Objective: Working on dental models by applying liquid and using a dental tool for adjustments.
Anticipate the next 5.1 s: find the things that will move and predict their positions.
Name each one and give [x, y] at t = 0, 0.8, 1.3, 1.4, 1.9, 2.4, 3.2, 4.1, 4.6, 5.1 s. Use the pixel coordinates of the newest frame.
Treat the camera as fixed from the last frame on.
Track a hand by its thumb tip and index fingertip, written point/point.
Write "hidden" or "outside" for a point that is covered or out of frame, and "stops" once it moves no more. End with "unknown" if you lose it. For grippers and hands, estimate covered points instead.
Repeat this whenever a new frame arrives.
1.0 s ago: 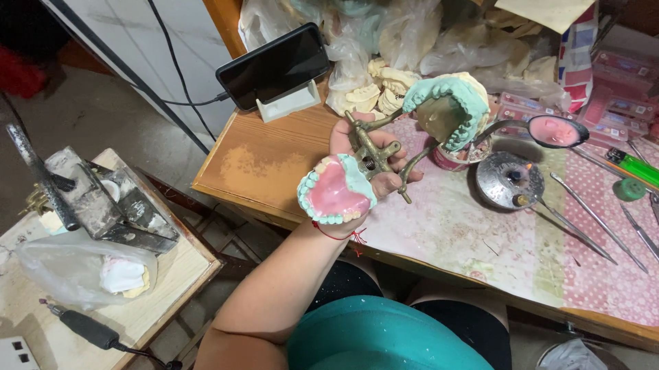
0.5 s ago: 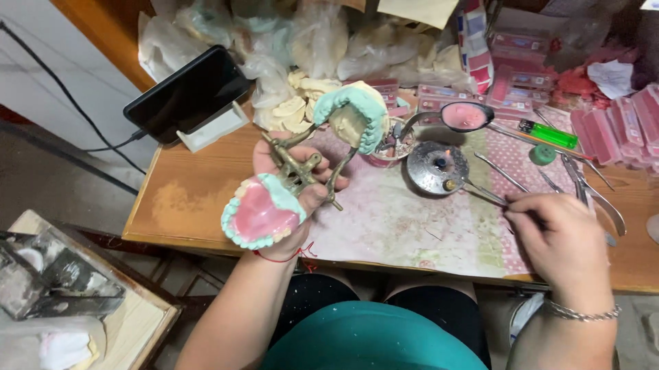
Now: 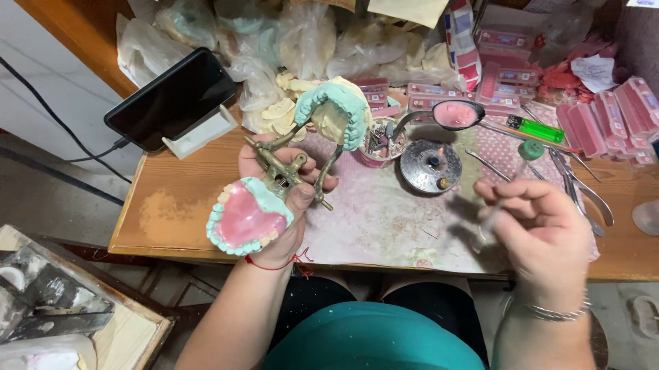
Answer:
metal articulator with teal dental models: [285, 175] [285, 176] [291, 174] [294, 173] [297, 175] [300, 176] [305, 175] [310, 174] [301, 172] [281, 172]
metal dental wax spatula: [487, 226] [496, 191] [497, 197] [494, 199] [491, 201] [492, 199] [353, 257] [343, 249] [511, 176] [490, 199]
left hand: [311, 189]/[269, 143] [311, 187]/[271, 143] [312, 186]/[273, 146] [315, 187]/[273, 145] [299, 166]/[282, 140] [289, 162]/[282, 138] [286, 157]/[292, 138] [282, 146]/[317, 134] [275, 169]/[269, 140] [302, 186]/[268, 147]
right hand: [485, 214]/[502, 191] [493, 185]/[479, 171] [492, 186]/[480, 172] [492, 185]/[479, 173] [493, 186]/[483, 174] [496, 186]/[483, 174] [398, 257]/[374, 239] [372, 256]/[351, 239] [507, 231]/[517, 162] [513, 200]/[511, 193]

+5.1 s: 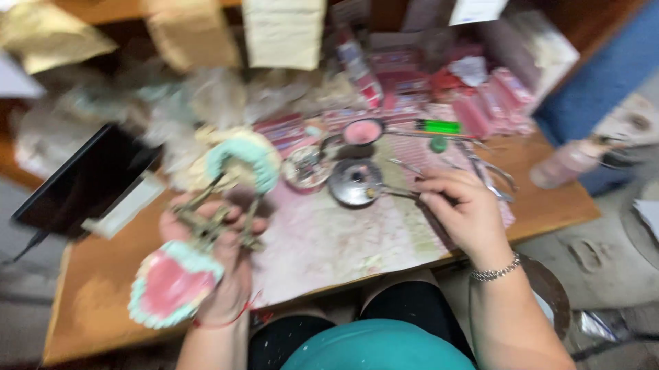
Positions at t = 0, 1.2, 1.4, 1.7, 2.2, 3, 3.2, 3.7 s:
metal articulator with teal dental models: [209, 226] [226, 216] [223, 211] [208, 227] [273, 256] [339, 334] [346, 325] [387, 317]
translucent squeeze bottle with nozzle: [565, 164] [293, 290] [352, 254] [562, 161] [542, 172] stops
left hand: [231, 234]/[193, 204] [227, 235]/[183, 198] [247, 213]/[199, 197] [234, 226]/[186, 207] [275, 266]/[250, 221] [324, 313]/[327, 283] [340, 322]/[330, 281] [369, 270]/[374, 255]
right hand: [434, 191]/[430, 185] [287, 327]/[288, 263] [345, 289]/[352, 228] [531, 169]/[564, 149] [545, 157]/[522, 127] outside/[392, 313] outside/[380, 298] outside/[389, 285]

